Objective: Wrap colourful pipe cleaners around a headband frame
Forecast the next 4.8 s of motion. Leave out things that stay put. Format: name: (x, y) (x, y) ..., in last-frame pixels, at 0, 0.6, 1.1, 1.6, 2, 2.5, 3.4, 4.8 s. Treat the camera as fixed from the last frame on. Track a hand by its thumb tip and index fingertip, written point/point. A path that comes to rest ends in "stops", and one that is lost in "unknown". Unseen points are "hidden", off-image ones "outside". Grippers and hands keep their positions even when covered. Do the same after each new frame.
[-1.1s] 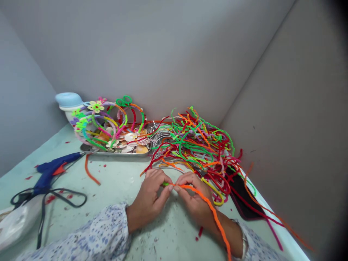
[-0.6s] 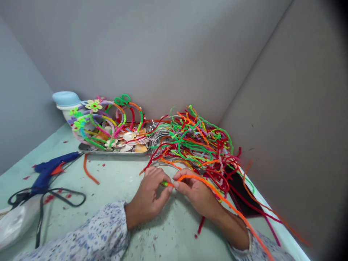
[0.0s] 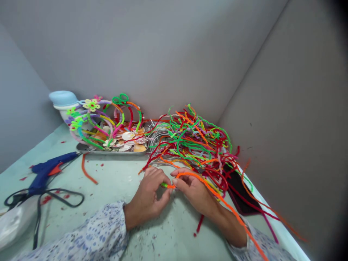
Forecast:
long orange pipe cleaner: (216, 194) (208, 172) (209, 164) (206, 158) (193, 162) (194, 162) (186, 164) (187, 161)
thin metal headband frame, partly wrapped in green: (170, 186) (167, 181) (166, 181) (166, 180) (166, 180) (166, 180) (167, 182) (167, 183)
left hand: (170, 188)/(172, 188) (168, 182)/(168, 184) (167, 181)/(168, 183) (167, 180)/(168, 182) (167, 181)/(168, 183) (167, 181)/(168, 183) (168, 183)/(169, 186) (170, 184)/(171, 186)
right hand: (175, 179)/(172, 178) (176, 184)/(172, 182) (178, 183)/(171, 180) (177, 182)/(171, 180) (177, 182)/(171, 180) (177, 182)/(173, 180) (177, 183)/(174, 188) (177, 187)/(174, 182)

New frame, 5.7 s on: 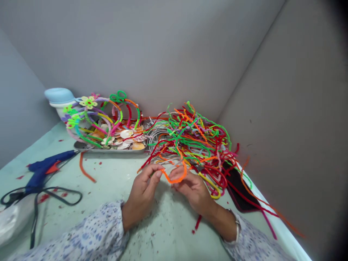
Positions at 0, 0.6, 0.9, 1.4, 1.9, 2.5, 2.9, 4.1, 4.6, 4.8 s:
long orange pipe cleaner: (185, 173) (199, 193) (205, 194) (196, 215) (194, 212) (191, 207) (194, 194) (199, 172) (196, 170) (196, 169)
thin metal headband frame, partly wrapped in green: (164, 171) (164, 173) (165, 172) (167, 182) stops
left hand: (160, 172)/(165, 171) (160, 174)/(164, 175) (161, 176)/(165, 177) (166, 182)/(170, 186) (167, 182)/(171, 185) stops
right hand: (176, 182)/(171, 183) (173, 200)/(171, 188) (180, 180)/(180, 172) (177, 184)/(174, 185) (177, 184)/(173, 184) (175, 182)/(173, 182) stops

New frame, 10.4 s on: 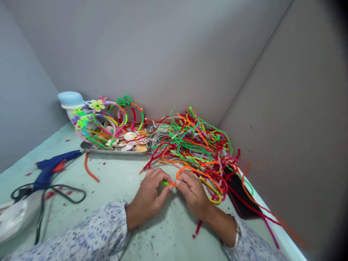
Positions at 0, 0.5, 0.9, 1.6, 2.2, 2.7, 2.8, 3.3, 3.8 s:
long orange pipe cleaner: (194, 170) (193, 166) (194, 165) (194, 163) (193, 162) (189, 166) stops
right hand: (178, 180)/(181, 189) (177, 181)/(179, 180) (176, 182)/(178, 182) (175, 183)/(173, 181) stops

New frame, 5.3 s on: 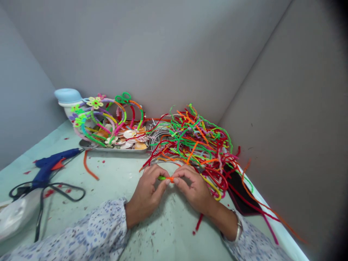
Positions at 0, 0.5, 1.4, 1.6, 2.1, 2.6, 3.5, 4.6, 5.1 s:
long orange pipe cleaner: (188, 161) (185, 161) (184, 161) (184, 162) (184, 162) (184, 162) (174, 187) (174, 194) (176, 195)
left hand: (169, 179)/(169, 181) (169, 180)/(169, 182) (169, 179)/(173, 181) (169, 179)/(173, 182) (170, 179)/(173, 182) (170, 179)/(173, 183) (163, 172)/(165, 175) (168, 178)/(172, 182) (168, 178)/(172, 181)
right hand: (175, 178)/(173, 180) (175, 178)/(175, 185) (177, 177)/(176, 180) (177, 178)/(176, 181) (177, 177)/(175, 179) (176, 178)/(175, 179) (179, 185)/(174, 181) stops

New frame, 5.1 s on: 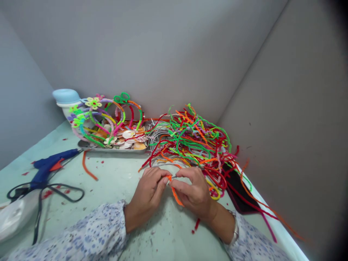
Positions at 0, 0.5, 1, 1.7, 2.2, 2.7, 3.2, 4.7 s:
long orange pipe cleaner: (175, 194) (176, 194) (177, 195) (180, 192) (181, 191) (190, 190) (190, 191) (197, 187)

